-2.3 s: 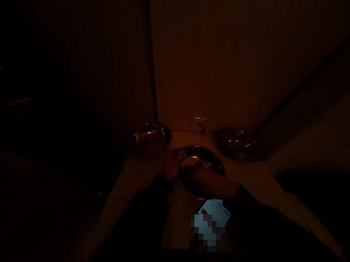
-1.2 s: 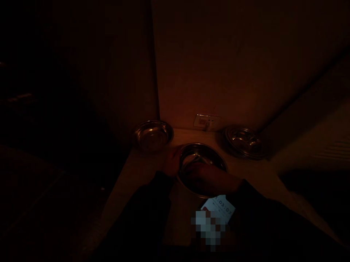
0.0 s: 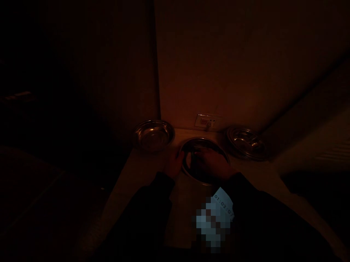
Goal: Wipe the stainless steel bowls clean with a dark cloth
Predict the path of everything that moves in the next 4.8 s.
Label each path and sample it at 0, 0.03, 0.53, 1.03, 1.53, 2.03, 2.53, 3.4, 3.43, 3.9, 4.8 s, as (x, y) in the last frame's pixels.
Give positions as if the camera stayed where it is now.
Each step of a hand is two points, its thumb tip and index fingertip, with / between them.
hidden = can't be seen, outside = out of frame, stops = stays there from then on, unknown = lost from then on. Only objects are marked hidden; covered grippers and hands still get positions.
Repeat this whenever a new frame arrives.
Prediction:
dark cloth: (198, 164) (198, 165) (197, 165) (192, 159) (192, 172) (192, 161) (193, 173) (193, 172) (193, 172) (200, 166) (195, 165)
right hand: (197, 159)/(194, 157) (197, 160)/(193, 157) (196, 176)/(192, 157) (191, 167)/(187, 155) (193, 177)/(182, 173) (192, 164)/(187, 160) (197, 182)/(185, 181) (196, 180)/(185, 180) (196, 180)/(184, 179) (201, 163)/(199, 162) (196, 163)/(194, 161)

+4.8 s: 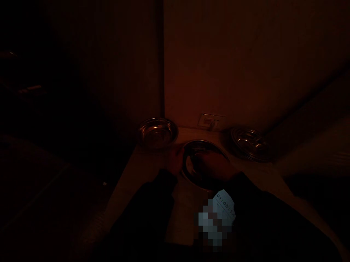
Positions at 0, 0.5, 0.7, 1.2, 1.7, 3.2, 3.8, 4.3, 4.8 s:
dark cloth: (199, 164) (194, 161) (193, 166) (195, 157) (197, 170) (195, 171) (191, 163) (191, 164) (193, 170)
right hand: (199, 162)/(197, 159) (196, 165)/(191, 161) (194, 165)/(190, 161) (195, 161)/(191, 158) (199, 175)/(187, 172) (188, 173)/(178, 168) (192, 164)/(185, 159) (192, 165)/(185, 161) (196, 176)/(184, 174)

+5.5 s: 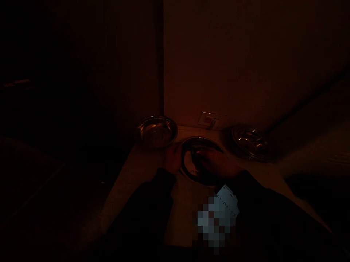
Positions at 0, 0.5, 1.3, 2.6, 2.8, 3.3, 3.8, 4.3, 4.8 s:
dark cloth: (199, 161) (195, 169) (199, 171) (195, 169) (196, 170) (202, 162) (198, 172) (194, 167) (203, 163)
right hand: (200, 160)/(195, 155) (197, 175)/(188, 173) (202, 180)/(190, 182) (198, 174)/(190, 174) (197, 175)/(189, 174) (203, 157)/(200, 155) (200, 178)/(190, 180) (196, 170)/(186, 167) (204, 160)/(199, 158)

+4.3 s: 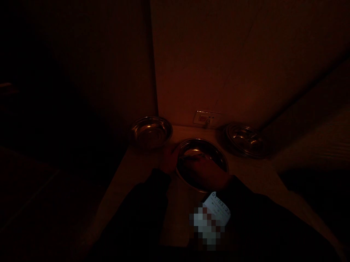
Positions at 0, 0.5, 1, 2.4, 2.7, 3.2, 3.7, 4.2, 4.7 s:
dark cloth: (189, 167) (198, 162) (194, 171) hidden (191, 172) (188, 164) (192, 159) (198, 160) (198, 160)
right hand: (191, 170)/(181, 167) (199, 159)/(195, 157) (200, 180)/(186, 181) unknown

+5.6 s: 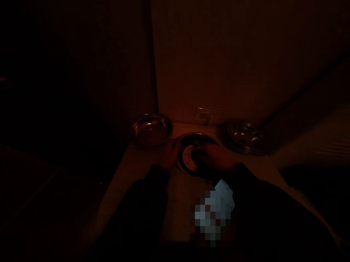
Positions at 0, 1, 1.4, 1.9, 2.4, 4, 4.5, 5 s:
dark cloth: (199, 157) (196, 158) (190, 161) (194, 155) (194, 154) (197, 155) (197, 154) (197, 147)
right hand: (199, 155)/(196, 154) (196, 158)/(192, 155) (193, 164)/(185, 161) (196, 154)/(192, 153) (194, 154)/(193, 153) (195, 155)/(193, 149) (198, 151)/(193, 149) (198, 145)/(193, 142)

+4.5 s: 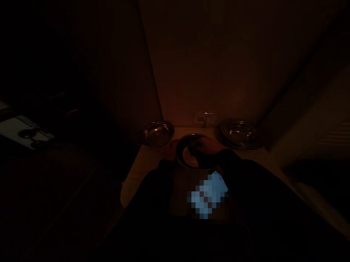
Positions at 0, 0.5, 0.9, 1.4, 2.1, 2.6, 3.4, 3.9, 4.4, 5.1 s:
dark cloth: (195, 151) (195, 145) (195, 143) stops
stainless steel bowl: (195, 151) (196, 147) (196, 144) (197, 144) (198, 145) stops
left hand: (177, 141)/(181, 141) (178, 140)/(182, 138) (180, 135)/(185, 133) (180, 134)/(184, 134) (179, 136)/(183, 135) (181, 135)/(186, 133) (178, 136)/(177, 136) (170, 137)/(169, 135) (168, 133)/(168, 132) (167, 133)/(168, 132)
right hand: (195, 149)/(192, 147) (195, 143)/(192, 141) (196, 140)/(192, 139) stops

